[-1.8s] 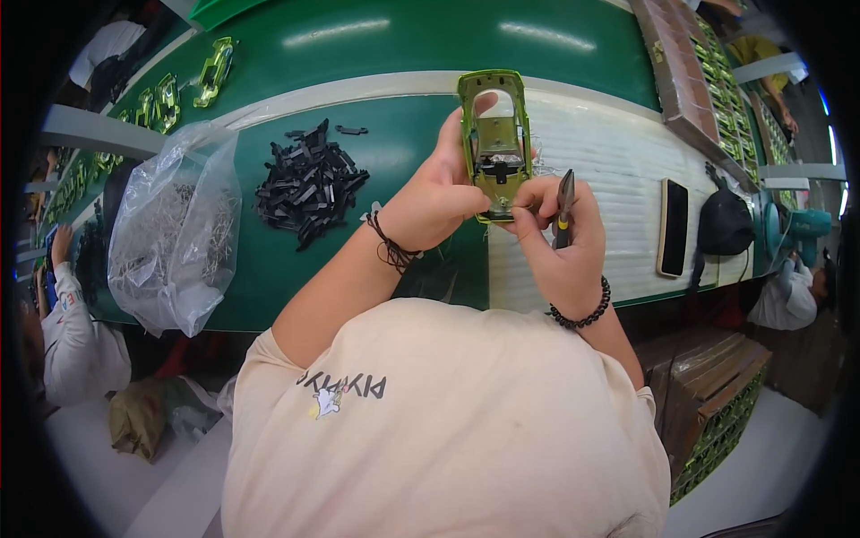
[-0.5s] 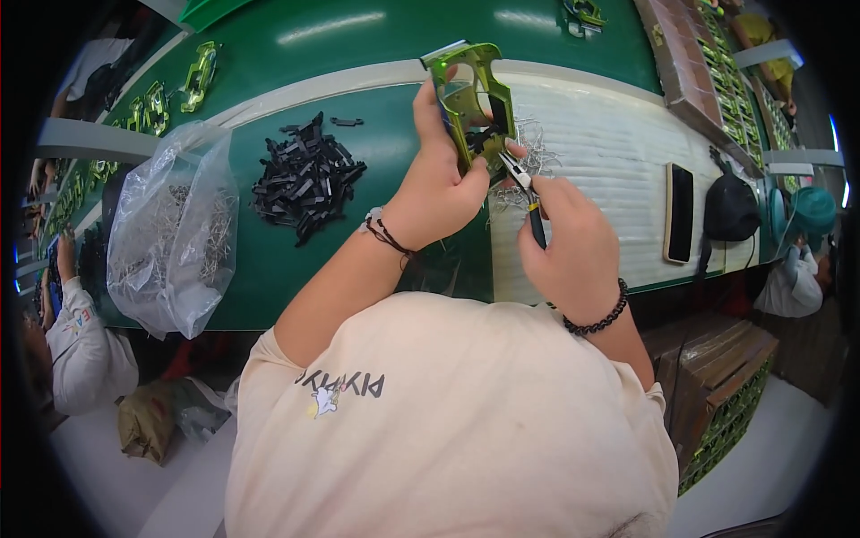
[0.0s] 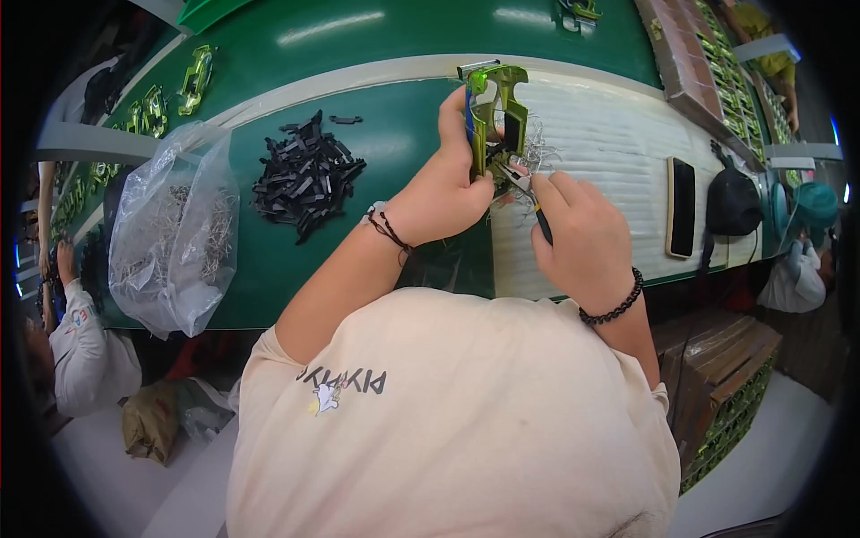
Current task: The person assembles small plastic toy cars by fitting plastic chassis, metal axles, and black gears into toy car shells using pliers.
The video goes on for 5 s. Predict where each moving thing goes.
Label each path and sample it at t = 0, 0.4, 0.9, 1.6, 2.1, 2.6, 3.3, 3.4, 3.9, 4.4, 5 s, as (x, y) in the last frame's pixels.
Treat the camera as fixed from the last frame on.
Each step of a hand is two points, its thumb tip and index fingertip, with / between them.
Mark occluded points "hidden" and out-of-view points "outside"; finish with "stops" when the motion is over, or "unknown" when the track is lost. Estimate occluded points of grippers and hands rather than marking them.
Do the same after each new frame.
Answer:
needle-nose pliers with black and yellow handles: (535, 203) (534, 205) (535, 208) (587, 187) (586, 179) (584, 182) (599, 197) (597, 196) (584, 198) (589, 190) (592, 176)
green toy car shell: (494, 126) (493, 130) (490, 130) (478, 105) (266, 30) (233, 55) (233, 67) stops
green toy car shell: (578, 11) (578, 11) (578, 11) (578, 11) (578, 11) (578, 11) (578, 11) (578, 11) (578, 11) (578, 11) (545, 145)
left hand: (490, 174)/(481, 86) (491, 178)/(476, 90) (488, 178)/(475, 94) (472, 150)/(464, 62) (262, 55)/(270, 35) (221, 72)/(220, 63) (506, 13)/(574, 4) (730, 363)/(753, 368) (692, 120)/(740, 147) (541, 3)/outside (599, 112)/(574, 142)
right hand: (548, 226)/(538, 186) (549, 229)/(538, 188) (543, 232)/(538, 194) (579, 202)/(589, 182) (574, 186)/(584, 173) (581, 188)/(588, 179) (597, 205)/(606, 196) (593, 204)/(603, 196) (580, 213)/(589, 199) (581, 199)/(588, 187) (580, 182)/(592, 180)

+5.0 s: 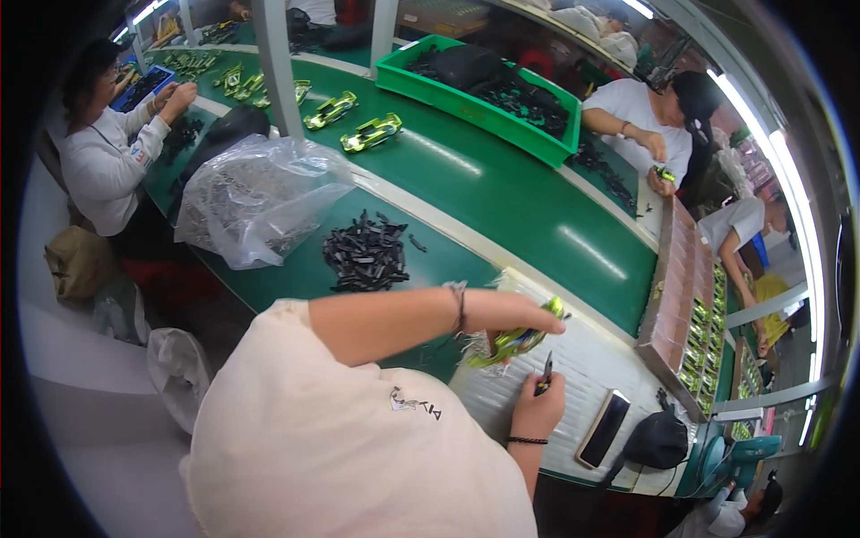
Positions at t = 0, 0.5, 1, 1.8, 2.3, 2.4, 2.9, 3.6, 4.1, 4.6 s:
needle-nose pliers with black and yellow handles: (544, 378) (552, 374) (537, 363) (522, 370) (538, 360) (518, 357) (499, 366) (542, 373) (535, 349) (535, 346)
green toy car shell: (521, 335) (478, 309) (494, 299) (495, 302) (491, 290) (482, 277) (505, 304) (429, 134) (384, 133) (368, 126)
left hand: (566, 329)/(542, 344) (500, 284)/(498, 305) (471, 324)/(516, 282) (479, 341)/(520, 287) (485, 327)/(510, 275) (482, 316)/(499, 262) (480, 331)/(512, 285) (418, 158)/(420, 124) (374, 146)/(377, 133) (499, 163)/(507, 158)
right hand: (534, 379)/(543, 382) (540, 380)/(547, 379) (506, 356)/(524, 363) (491, 362)/(508, 368) (502, 359)/(528, 354) (498, 363)/(524, 352) (495, 382)/(506, 354) (529, 379)/(539, 370) (528, 356)/(536, 350) (532, 359)/(539, 355)

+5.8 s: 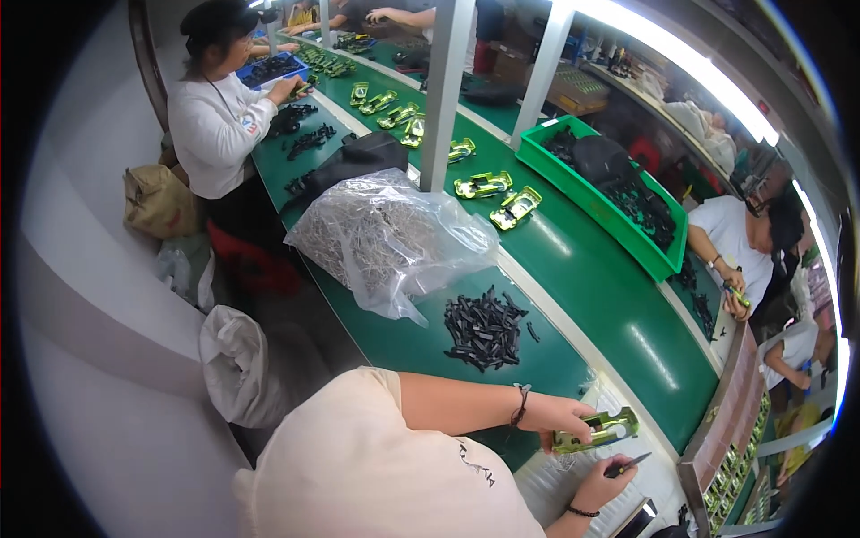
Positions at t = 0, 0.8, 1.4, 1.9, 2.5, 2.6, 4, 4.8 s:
needle-nose pliers with black and yellow handles: (622, 467) (608, 413) (611, 413) (607, 414) (593, 410) (590, 408) (604, 396) (604, 407)
green toy car shell: (594, 432) (599, 369) (596, 366) (597, 365) (596, 367) (595, 369) (573, 312) (524, 211)
left hand: (590, 444)/(594, 434) (594, 393)/(602, 349) (583, 387)/(599, 342) (571, 397)/(606, 340) (575, 391)/(604, 343) (572, 388)/(604, 345) (565, 343)/(570, 291) (515, 235)/(509, 215)
right hand: (605, 462)/(616, 458) (590, 413)/(600, 411) (590, 407)/(603, 407) (586, 405)/(599, 407) (579, 408)/(591, 404) (576, 404)/(591, 403) (594, 412)/(605, 401) (587, 418)/(601, 424)

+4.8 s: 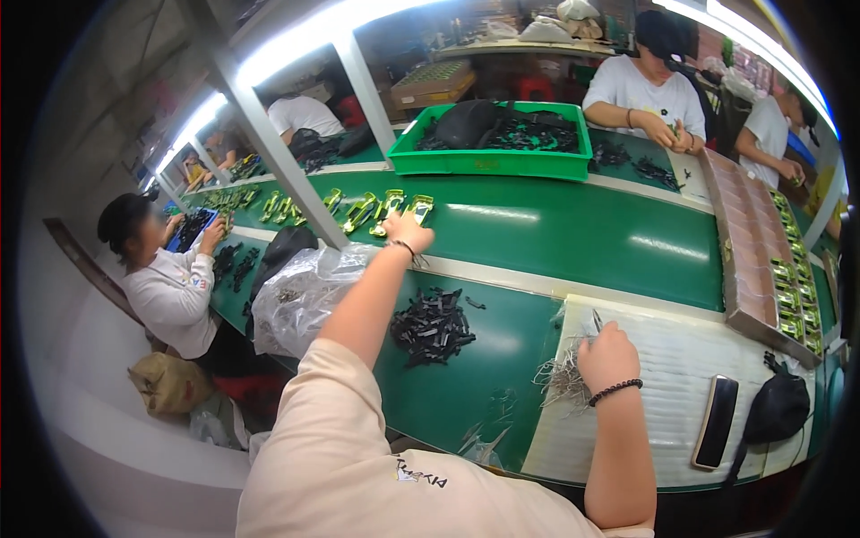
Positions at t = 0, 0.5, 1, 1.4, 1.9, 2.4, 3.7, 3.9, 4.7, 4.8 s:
needle-nose pliers with black and yellow handles: (598, 324) (587, 321) (581, 323) (573, 322) (564, 321) (604, 314) (555, 329) (556, 331) (550, 334) (549, 335)
green toy car shell: (418, 211) (397, 221) stops
green toy car shell: hidden (661, 239) (661, 239) (661, 239) (674, 239) (505, 313) (526, 305) (520, 307) stops
left hand: (426, 235)/(413, 223) (428, 395)/(423, 364) (545, 289)/(563, 268) (639, 227)/(661, 215) (672, 268)/(656, 237) (507, 292)/(520, 306) (531, 334)/(521, 274) (525, 337)/(521, 274) stops
right hand: (587, 346)/(607, 342) (593, 346)/(597, 337) (589, 344)/(588, 337) (559, 356)/(565, 349) (574, 349)/(576, 341) (601, 332)/(603, 322) (539, 341)/(549, 323) (537, 340)/(548, 324) (534, 342)/(542, 326) (534, 343)/(540, 326)

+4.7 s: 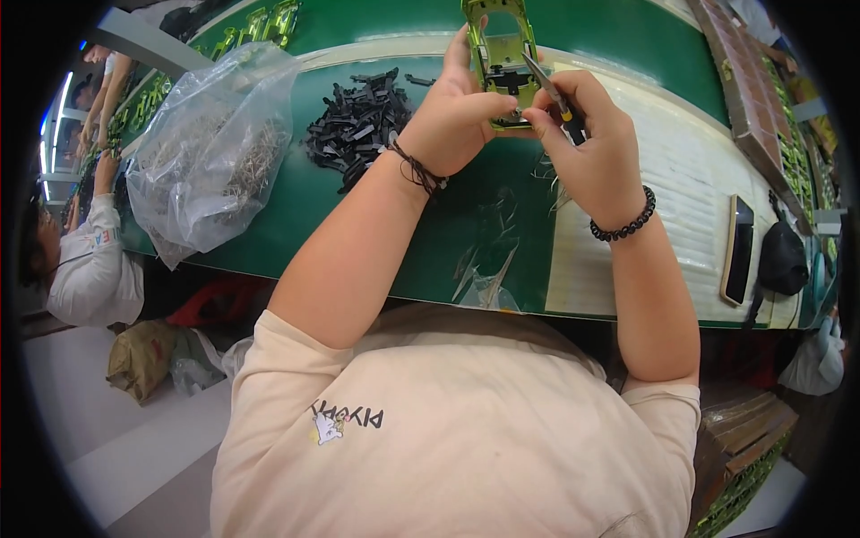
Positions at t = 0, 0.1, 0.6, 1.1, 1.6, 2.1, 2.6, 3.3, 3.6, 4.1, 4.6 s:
needle-nose pliers with black and yellow handles: (559, 102) (556, 103) (573, 82) (542, 117) (536, 123) hidden hidden hidden hidden (736, 171) (723, 167)
green toy car shell: (503, 61) (503, 62) (489, 57) (494, 53) (497, 63) outside (296, 19) (297, 25) stops
left hand: (514, 106)/(494, 23) (515, 106)/(494, 24) (502, 92)/(458, 16) (499, 91)/(446, 4) (491, 99)/(473, 20) outside (290, 17)/(289, 19) (406, 81)/(424, 54) (452, 137)/(489, 139) (477, 168)/(497, 185) (482, 176)/(492, 193)
right hand: (533, 115)/(545, 90) (533, 117)/(542, 89) (552, 108)/(577, 82) (545, 139)/(550, 123) (551, 138)/(544, 118) (646, 84)/(645, 88) (634, 73)/(630, 71) (703, 137)/(695, 142) (726, 158)/(718, 158) (715, 170)/(709, 164) (703, 163)/(699, 162)

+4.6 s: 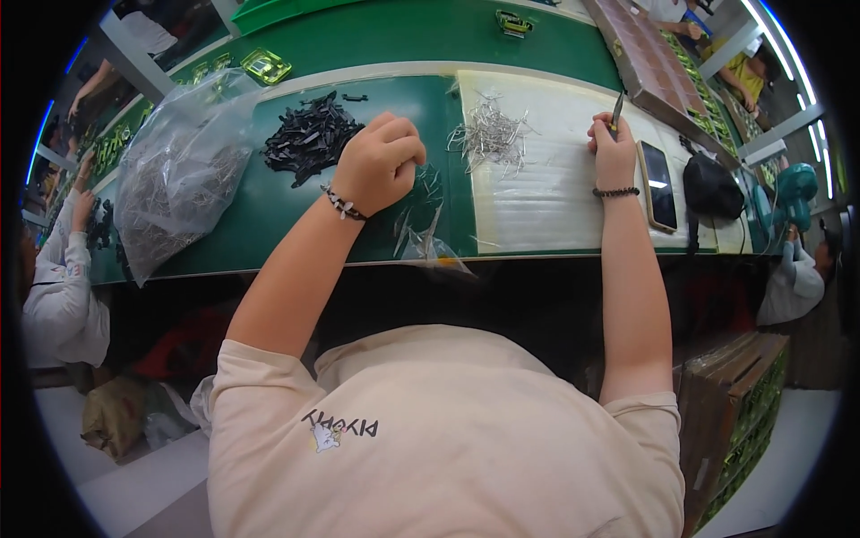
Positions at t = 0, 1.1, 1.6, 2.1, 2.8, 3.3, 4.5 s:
needle-nose pliers with black and yellow handles: (615, 118) (587, 97) (586, 98) (580, 99) (584, 97) (595, 102) (586, 94)
green toy car shell: (513, 23) (513, 23) (513, 23) (513, 23) (513, 23) (513, 23) (389, 82)
left hand: (404, 153)/(413, 162) (402, 155)/(411, 160) (403, 160)/(412, 165) (402, 156)/(411, 161) (403, 152)/(411, 152) (396, 152)/(402, 153) (368, 39)/(376, 37)
right hand: (597, 121)/(594, 122) (584, 106)/(584, 106) (583, 104)/(585, 106) (579, 105)/(583, 106) (583, 102)/(590, 104) (592, 111)/(597, 113) (576, 102)/(583, 105)

